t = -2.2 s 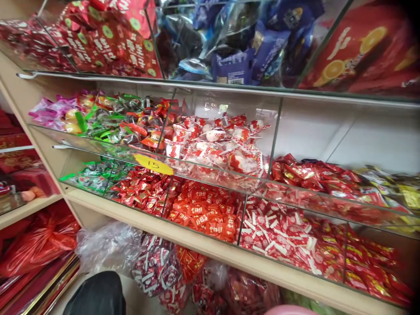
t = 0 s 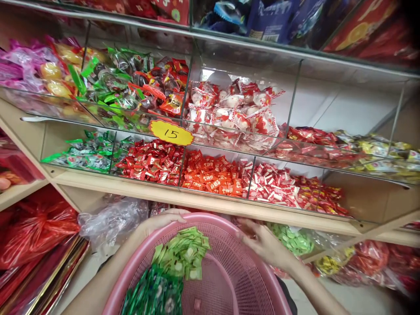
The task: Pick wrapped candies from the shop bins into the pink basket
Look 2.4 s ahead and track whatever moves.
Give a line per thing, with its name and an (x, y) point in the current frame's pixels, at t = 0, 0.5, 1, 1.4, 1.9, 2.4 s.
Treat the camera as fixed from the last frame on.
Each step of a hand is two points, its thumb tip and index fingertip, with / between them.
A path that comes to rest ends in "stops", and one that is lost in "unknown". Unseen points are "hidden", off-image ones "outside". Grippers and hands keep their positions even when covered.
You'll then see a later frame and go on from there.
pink plastic basket: (200, 276) (195, 276) (194, 277) (193, 280) (196, 287) (197, 289)
right hand: (240, 236)/(234, 229) (214, 245)/(209, 242) (209, 239)/(206, 239) (211, 242)/(209, 243) (218, 253)/(212, 253) (205, 280)/(201, 275)

